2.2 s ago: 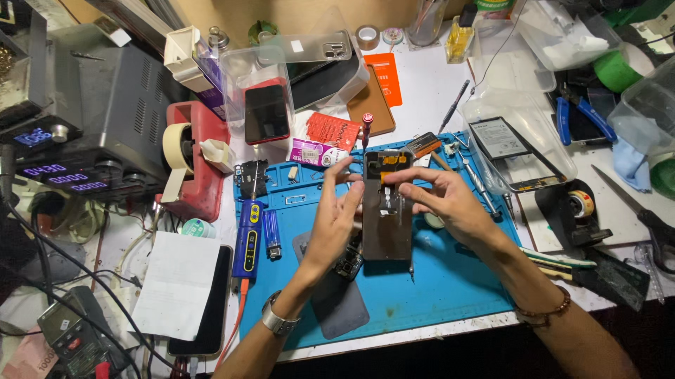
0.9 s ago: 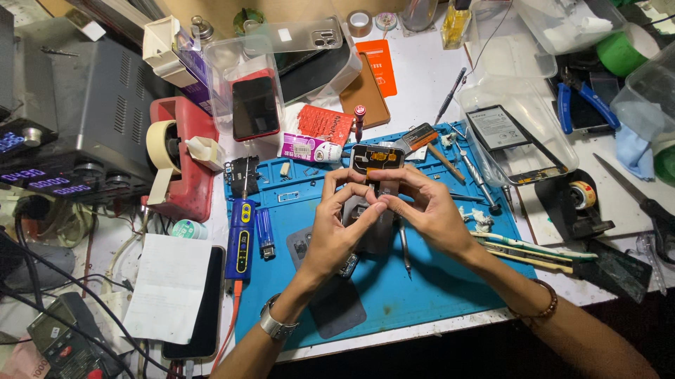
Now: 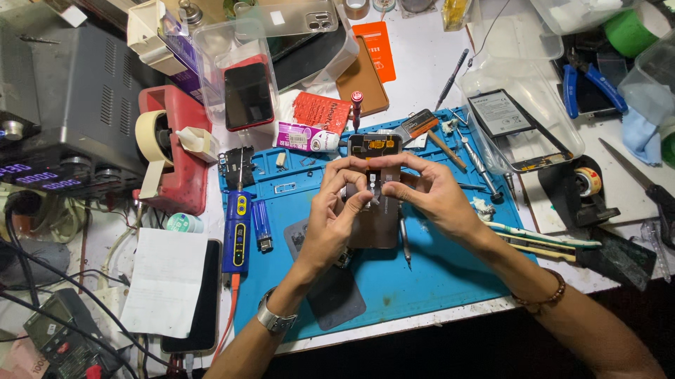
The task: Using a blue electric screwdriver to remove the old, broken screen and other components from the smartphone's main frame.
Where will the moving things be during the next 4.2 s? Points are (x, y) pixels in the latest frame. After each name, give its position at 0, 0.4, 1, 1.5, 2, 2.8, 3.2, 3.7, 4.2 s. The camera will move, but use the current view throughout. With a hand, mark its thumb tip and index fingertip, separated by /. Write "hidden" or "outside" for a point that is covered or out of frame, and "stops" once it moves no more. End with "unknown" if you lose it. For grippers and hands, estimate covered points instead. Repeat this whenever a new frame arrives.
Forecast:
phone screen panel with orange flex cable: (374, 193) (377, 194) (362, 205) (365, 207) (379, 213) (360, 199) (363, 202) (372, 211) (354, 194)
left hand: (372, 192)/(370, 197) (352, 174)/(355, 183) (365, 183)/(359, 155) (370, 189)/(368, 160) (383, 201)/(384, 169) (361, 179)/(356, 156) (372, 187)/(369, 160) (377, 198)/(379, 174) (353, 176)/(348, 153)
right hand: (379, 187)/(368, 157) (384, 180)/(371, 160) (406, 162)/(408, 140) (398, 171)/(395, 166) (401, 178)/(405, 178) (396, 180)/(385, 176) (394, 183)/(389, 180) (389, 192)/(395, 194) (405, 179)/(408, 184)

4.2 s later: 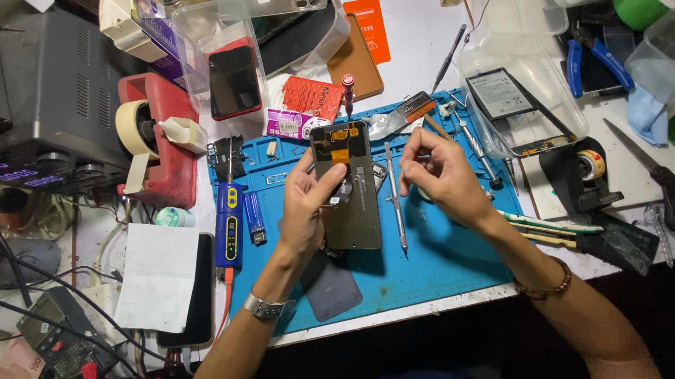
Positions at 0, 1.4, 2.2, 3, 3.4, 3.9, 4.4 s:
phone screen panel with orange flex cable: (347, 185) (365, 196) (348, 187) (359, 193) (336, 178) (331, 160) (336, 160)
left hand: (345, 166)/(340, 142) (367, 183)/(362, 151) (351, 171)/(336, 136) (367, 181)/(357, 150) (338, 159)/(323, 135) (344, 162)/(291, 124) (349, 172)/(290, 132)
right hand: (400, 168)/(403, 173) (388, 177)/(393, 176) (386, 169)/(377, 161) (384, 184)/(389, 182) (412, 157)/(411, 177) (382, 180)/(370, 169) (380, 185)/(376, 182)

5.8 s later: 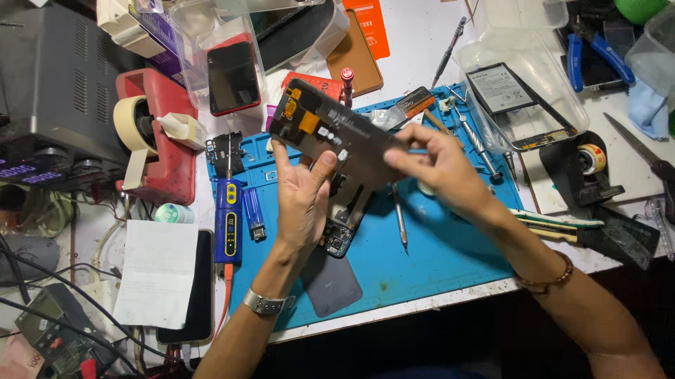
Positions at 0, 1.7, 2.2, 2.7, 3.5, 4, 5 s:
phone screen panel with orange flex cable: (337, 134) (390, 151) (398, 153) (393, 158) (357, 205) (330, 222) (335, 242)
right hand: (381, 160)/(378, 152) (438, 115)/(427, 112) (428, 121)/(419, 117) (415, 127)/(406, 123) (387, 164)/(388, 156) (387, 166)/(371, 164) (377, 193)/(387, 194)

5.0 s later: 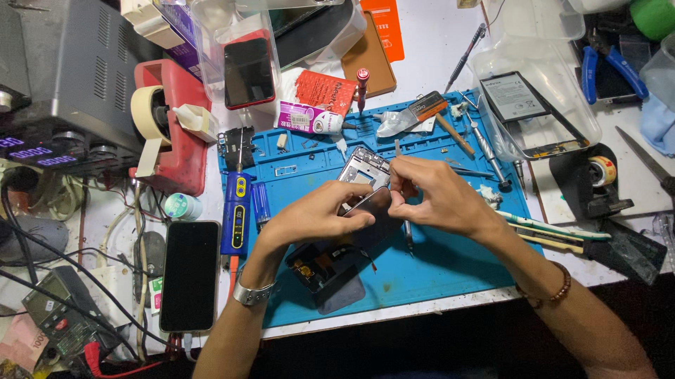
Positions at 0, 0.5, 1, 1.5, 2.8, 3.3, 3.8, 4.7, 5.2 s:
phone screen panel with orange flex cable: (343, 242) (349, 208) (353, 204) (367, 204) (340, 221) (340, 182) (345, 159) (327, 147) (438, 107)
left hand: (366, 216)/(378, 192) (368, 181)/(373, 168) (372, 169)/(374, 164) (382, 175)/(388, 173) (367, 196)/(375, 180) (320, 133)/(340, 123) (369, 177)/(337, 124) (330, 140)/(319, 115) (344, 149)/(353, 130)
right hand: (387, 196)/(397, 197) (416, 144)/(420, 162) (404, 165)/(397, 163) (414, 164)/(417, 165) (387, 191)/(396, 189) (403, 157)/(435, 85) (392, 178)/(380, 164) (385, 184)/(380, 181) (469, 132)/(460, 114)

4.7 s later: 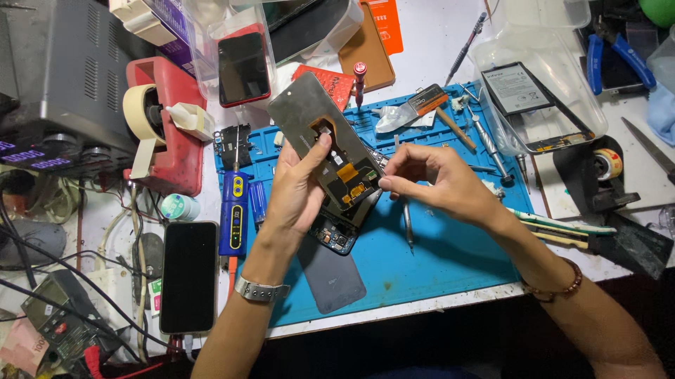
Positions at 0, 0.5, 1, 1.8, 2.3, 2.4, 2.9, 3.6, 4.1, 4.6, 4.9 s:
phone screen panel with orange flex cable: (326, 143) (439, 100) (548, 106) (536, 107) stops
smartphone main frame: (347, 215) (347, 215) (354, 200) (349, 195) (359, 195) (361, 198) (371, 207) (346, 193) (348, 206) stops
thin metal tweezers: (482, 168) (482, 168) (482, 168) (482, 168) hidden hidden hidden hidden (410, 149) (414, 139) (409, 143)
left hand: (328, 137)/(317, 110) (343, 146)/(352, 125) (379, 197)/(358, 148) (324, 149)/(370, 156) (342, 145)/(395, 146) (346, 142)/(407, 164) (359, 149)/(411, 194) (334, 151)/(374, 138) (332, 147)/(374, 147) stops
right hand: (386, 181)/(380, 179) (473, 127)/(463, 107) (570, 114)/(584, 96) (399, 135)/(407, 113) (390, 138)/(388, 137) (386, 137)/(389, 141) (384, 142)/(395, 148) (432, 162)/(432, 159) (400, 147)/(396, 147) (397, 149)/(395, 150) (400, 152)/(396, 140)

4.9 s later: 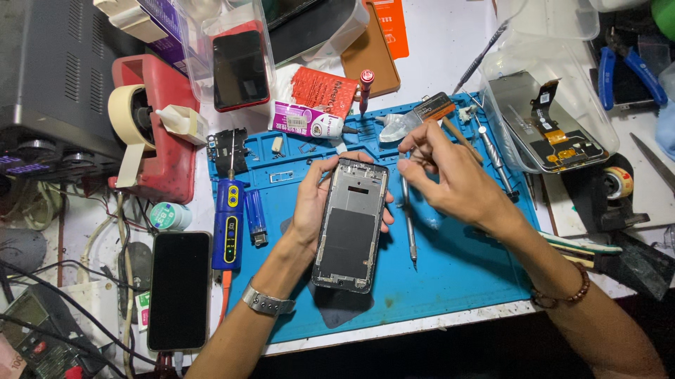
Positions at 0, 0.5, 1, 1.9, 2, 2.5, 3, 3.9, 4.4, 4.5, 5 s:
thin metal tweezers: (424, 165) (413, 169) (413, 169) (410, 174) (410, 174) (408, 177) (417, 174) (397, 181) (418, 169) (420, 168) (424, 170)
left hand: (337, 159)/(376, 163) (331, 153)/(379, 167) (332, 156)/(383, 171) (329, 163)/(381, 183) (328, 160)/(380, 180) (329, 165)/(375, 170) (330, 161)/(384, 187) (329, 166)/(383, 185) (319, 157)/(385, 192) stops
right hand: (405, 164)/(401, 151) (396, 172)/(384, 157) (393, 172)/(386, 163) (389, 174)/(387, 170) (389, 173)/(387, 170) (388, 175)/(386, 172) (387, 172)/(388, 173) (364, 172)/(365, 169) (390, 168)/(387, 163) stops

